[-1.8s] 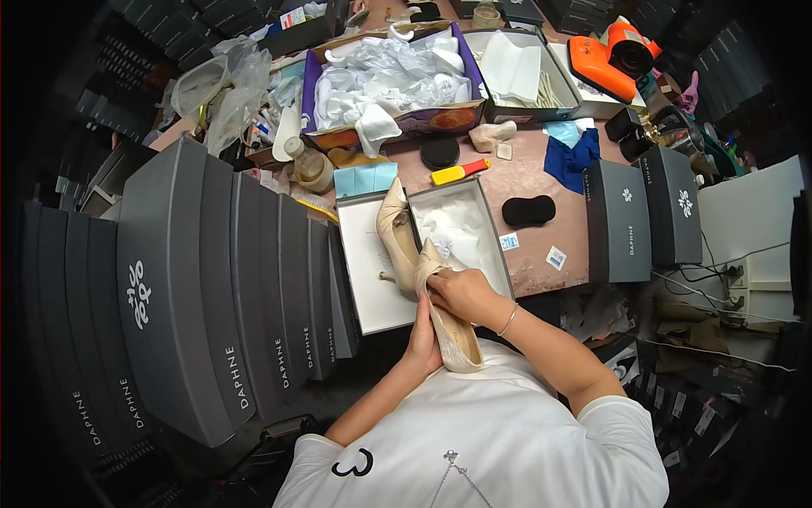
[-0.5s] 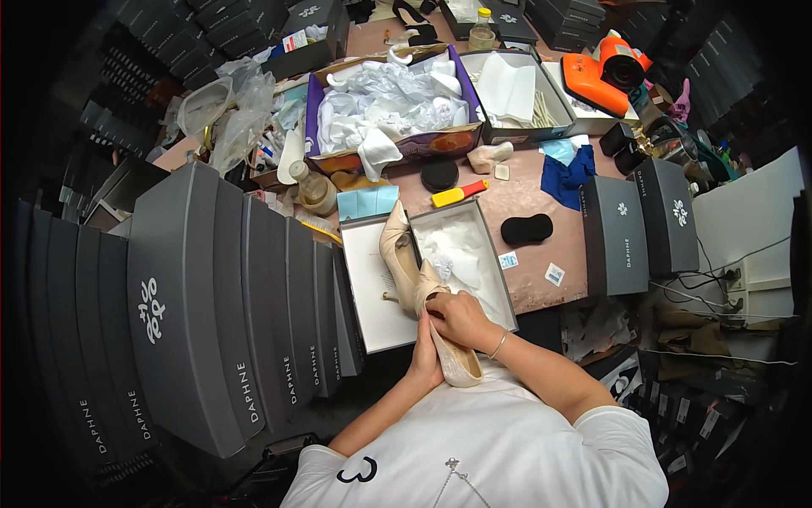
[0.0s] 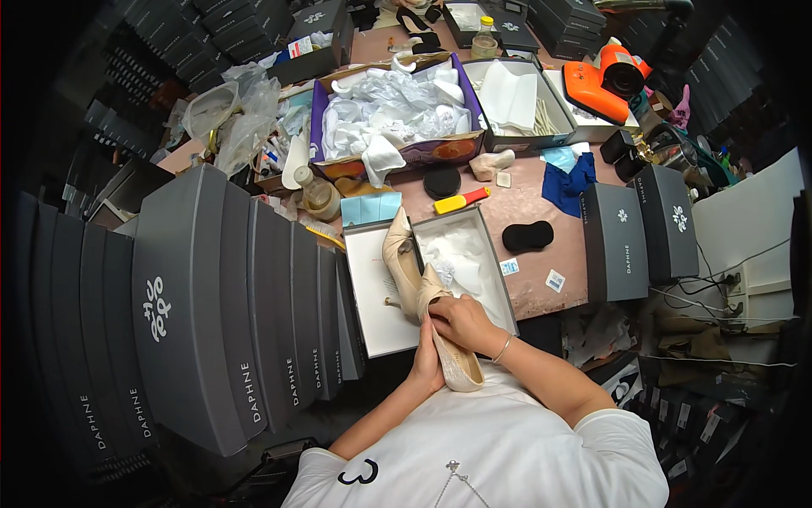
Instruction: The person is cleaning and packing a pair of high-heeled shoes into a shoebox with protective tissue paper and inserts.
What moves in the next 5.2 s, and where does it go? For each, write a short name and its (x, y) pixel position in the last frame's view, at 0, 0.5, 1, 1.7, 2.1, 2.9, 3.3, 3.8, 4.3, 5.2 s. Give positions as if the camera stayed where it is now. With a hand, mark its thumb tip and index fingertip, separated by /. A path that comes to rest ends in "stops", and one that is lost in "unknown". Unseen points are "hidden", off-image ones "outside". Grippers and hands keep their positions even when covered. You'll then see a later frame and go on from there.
beige high-heeled shoe: (452, 339) (437, 331) (448, 340) (468, 331) (459, 336) (466, 343) (470, 333) (473, 334) (474, 328) (456, 327)
white shoe insert: hidden (428, 308) (440, 313) (473, 312) (463, 314) (468, 314) (471, 314) (471, 317) (466, 317) (458, 316)
left hand: (423, 315)/(453, 310) (410, 310)/(450, 304) (422, 320)/(455, 316) (455, 321)/(458, 310) (449, 323)/(446, 314) (463, 328)/(457, 321) (459, 333)/(456, 327) (463, 343)/(465, 339) (446, 348)/(450, 341) (441, 307)/(468, 305)
right hand: (433, 322)/(433, 315) (451, 319)/(444, 311) (442, 342)/(438, 331) (477, 274)/(459, 276) (461, 276)/(446, 282) (472, 279)/(456, 286) (486, 273)/(463, 281) (482, 277)/(462, 287) (494, 276)/(470, 283) (461, 285)/(462, 272)

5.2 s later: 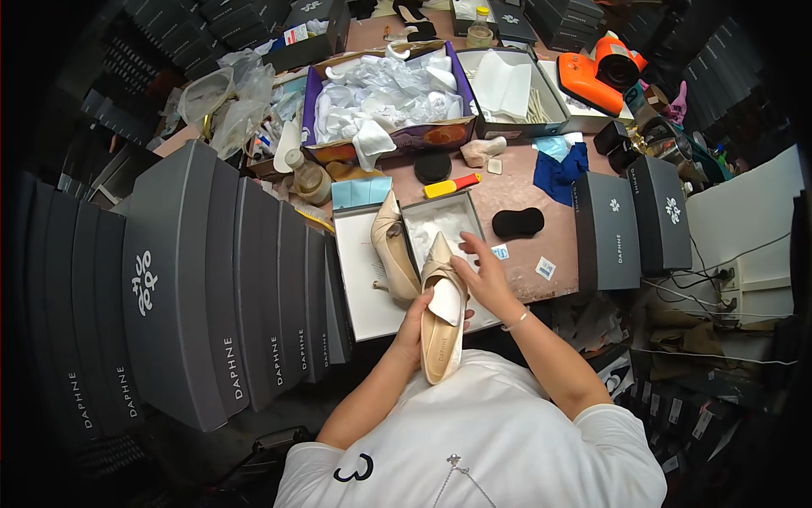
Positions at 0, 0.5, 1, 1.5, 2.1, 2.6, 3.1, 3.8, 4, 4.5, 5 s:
beige high-heeled shoe: (443, 311) (407, 333) (417, 322) (431, 324) (418, 323) (433, 319) (433, 314) (444, 315) (446, 315) (445, 318) (445, 293)
white shoe insert: (445, 301) (402, 319) (410, 304) hidden hidden hidden hidden hidden hidden hidden hidden
crumpled tissue paper wad: (434, 259) (434, 259) (434, 259) (415, 298) (406, 300) (420, 298) (419, 292) (430, 295) (430, 293) (428, 293) hidden
left hand: (428, 290)/(456, 290) (386, 312)/(416, 306) (407, 308)/(425, 301) (398, 295)/(424, 284) (394, 305)/(425, 303) (410, 298)/(426, 291) (421, 301)/(431, 290) (430, 301)/(442, 293) (435, 301)/(432, 288) (432, 309)/(442, 295) (396, 250)/(365, 237)
right hand: (449, 269)/(449, 256) (412, 335)/(411, 331) (463, 260)/(456, 252) (425, 291)/(410, 272) (433, 274)/(433, 254) (433, 312)/(431, 295) (427, 295)/(431, 264) (436, 282)/(434, 258) (441, 281)/(436, 255) (443, 290)/(437, 259) (454, 297)/(462, 272)

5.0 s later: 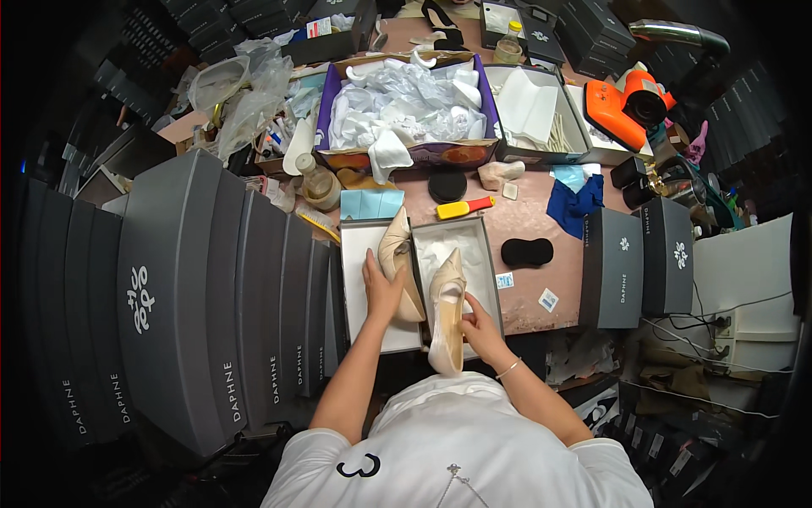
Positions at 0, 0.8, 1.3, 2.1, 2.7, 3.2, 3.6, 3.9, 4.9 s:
beige high-heeled shoe: (447, 312) (462, 327) (480, 313) (458, 270) stops
beige high-heeled shoe: (400, 264) (399, 338) (409, 330) (386, 364) (403, 308) (440, 304) (430, 296) (415, 321) (457, 326)
left hand: (402, 266)/(372, 250) (411, 331)/(428, 362) (422, 330)/(432, 357) (366, 311)/(402, 306) (350, 301)/(368, 238) (367, 280)/(393, 260) (366, 276)/(389, 258) (371, 301)/(402, 281) (419, 295)/(447, 280)
right hand: (455, 319)/(465, 293) (458, 331)/(446, 362) (474, 329)/(457, 335) (409, 376)/(404, 372) (462, 365)/(446, 322) (490, 329)/(462, 306) (475, 355)/(448, 308) (487, 244)/(480, 239) (502, 194)/(512, 183)

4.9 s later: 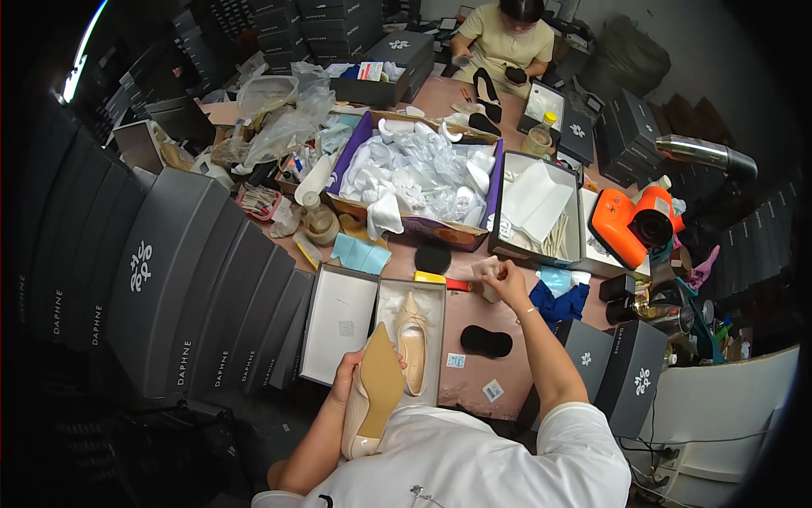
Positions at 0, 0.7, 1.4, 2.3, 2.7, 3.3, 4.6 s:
beige high-heeled shoe: (374, 389) (383, 399) (375, 407) (376, 404) (376, 402) (384, 402) (357, 389)
pale pink cleaning cloth: (487, 274) (420, 358) (412, 368) (414, 381) (418, 379) (419, 377) (316, 202)
left hand: (360, 351)/(393, 346) (366, 363)/(399, 353) (359, 375)/(396, 354) (359, 369)/(391, 357) (359, 367)/(393, 357) (370, 367)/(400, 359) (339, 357)/(369, 350)
right hand: (482, 281)/(495, 273) (436, 360)/(434, 351) (424, 368)/(416, 332) (425, 354)/(419, 330) (423, 360)/(418, 341) (426, 373)/(422, 355) (329, 208)/(314, 192)

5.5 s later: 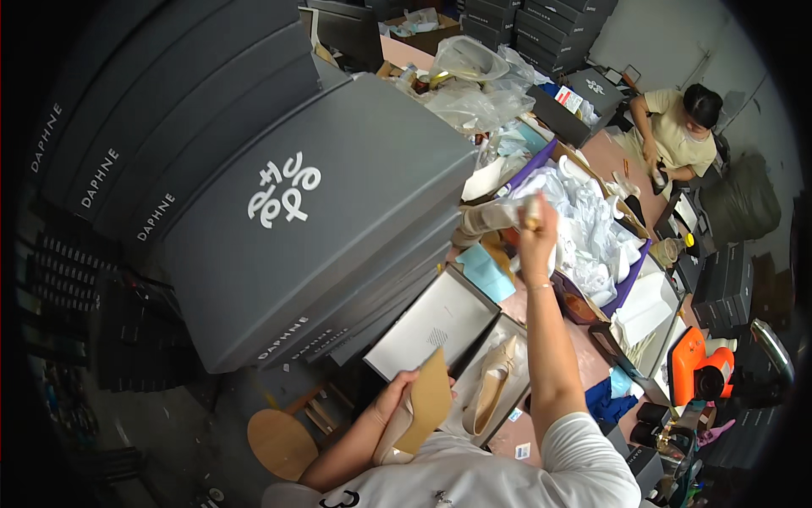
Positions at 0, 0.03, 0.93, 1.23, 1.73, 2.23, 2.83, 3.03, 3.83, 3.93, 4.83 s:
beige high-heeled shoe: (490, 385) (490, 385) (490, 385) (490, 385) (490, 385) (490, 385) (490, 385) (490, 385) (490, 385) (490, 385) (458, 363)
beige high-heeled shoe: (420, 406) (418, 406) (415, 403) (427, 436) (423, 431) (417, 422) (415, 421) (412, 424) (411, 418) (419, 413) (423, 318)
pale pink cleaning cloth: (530, 213) (550, 219) (488, 324) (477, 403) (478, 391) (478, 409) (421, 452) (436, 432) (431, 446) (501, 370) hidden
small clear plastic bottle: (495, 217) (511, 217) (469, 223) stops
left hand: (419, 370)/(449, 367) (417, 370)/(446, 366) (420, 363)/(447, 356) (460, 396)/(479, 386) (451, 396)/(471, 386) (442, 391)/(464, 379) (436, 391)/(459, 385) (441, 391)/(464, 386) (441, 382)/(463, 378) (450, 371)/(469, 364) (388, 333)/(455, 336)
right hand: (514, 218)/(523, 195) (533, 221)/(545, 204) (489, 330)/(487, 313) (469, 430)/(468, 422) (462, 429)/(469, 422) (473, 428)/(478, 425) (445, 432)/(451, 428) (453, 424)/(454, 419) (462, 415)/(463, 407) (493, 384)/(498, 372) (456, 392)/(453, 378)

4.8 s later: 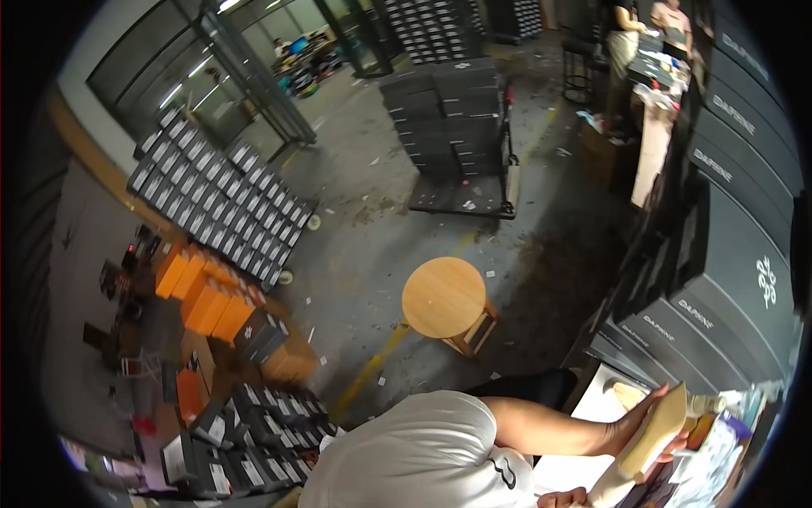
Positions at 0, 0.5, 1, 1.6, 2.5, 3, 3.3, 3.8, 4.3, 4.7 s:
beige high-heeled shoe: (648, 441) (558, 455) (562, 465) (561, 457) (576, 448) (572, 450) (572, 455) (576, 455) (572, 460) (579, 469)
pale pink cleaning cloth: hidden hidden (555, 470) (602, 471) (573, 441) (566, 465) (553, 460) (565, 448) (563, 480) (617, 506)
left hand: (665, 378)/(677, 427) (629, 442)/(619, 468) (595, 459)/(585, 475) (598, 443)/(577, 471) (602, 420)/(584, 453) (607, 427)/(589, 459) (607, 433)/(586, 463) (606, 430)/(587, 460) (610, 441)/(592, 463) (616, 456)/(598, 475)
right hand: (599, 450)/(610, 443) (588, 477)/(598, 470) (569, 475)/(574, 480) (547, 472)/(553, 476) (591, 451)/(598, 452) (564, 473)/(561, 478) (569, 469)/(572, 474) (584, 458)/(588, 461) (572, 488)/(583, 486) (612, 500)/(614, 503)

